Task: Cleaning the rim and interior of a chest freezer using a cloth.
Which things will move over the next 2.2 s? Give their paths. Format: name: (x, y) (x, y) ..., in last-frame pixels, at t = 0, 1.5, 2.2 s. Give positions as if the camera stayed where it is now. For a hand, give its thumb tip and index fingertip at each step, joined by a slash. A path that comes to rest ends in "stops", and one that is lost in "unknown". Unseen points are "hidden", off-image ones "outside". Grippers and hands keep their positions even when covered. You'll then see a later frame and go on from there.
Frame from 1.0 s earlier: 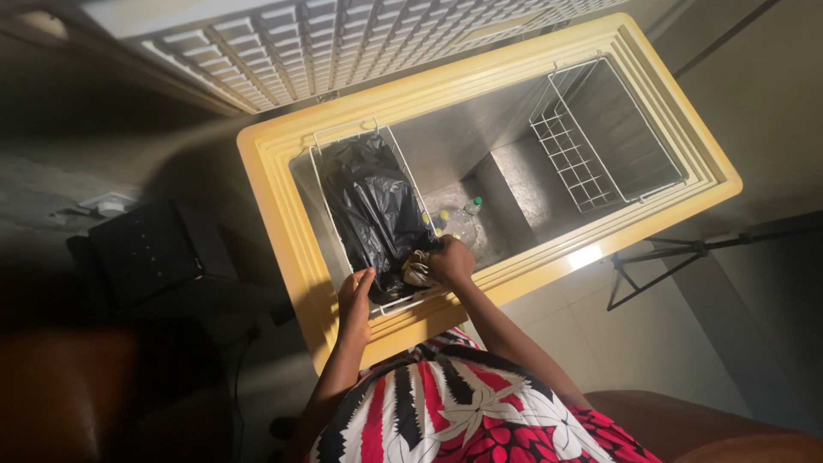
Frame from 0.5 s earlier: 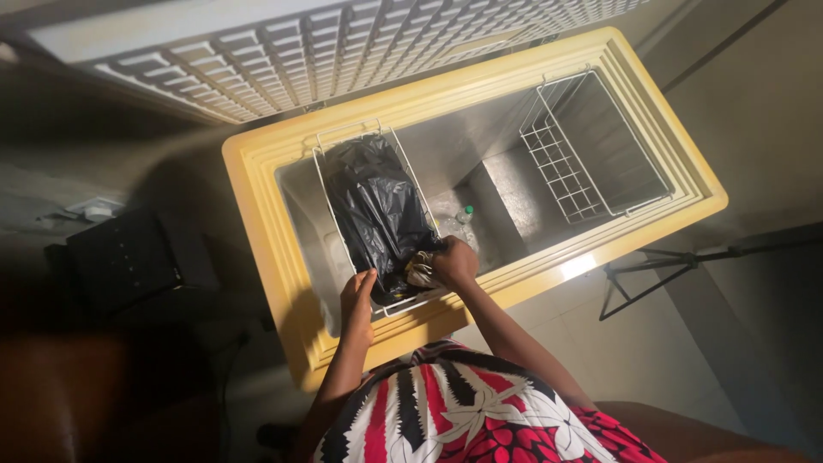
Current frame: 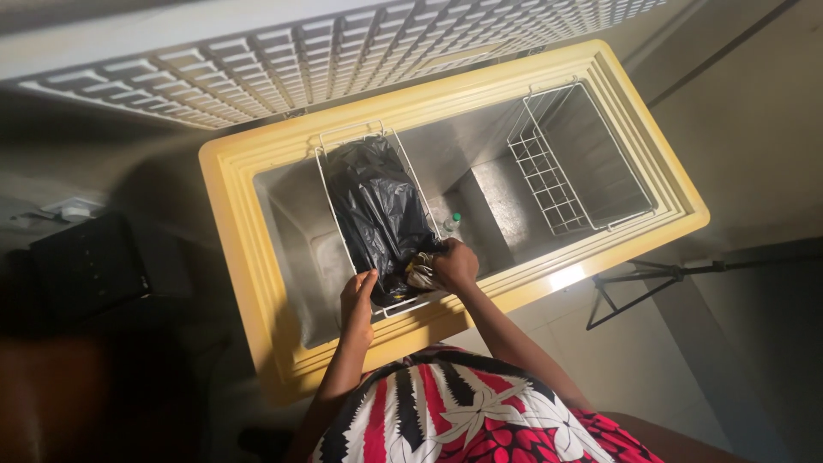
left hand: (373, 272)/(375, 272) (387, 265)/(389, 268) (389, 265)/(389, 268)

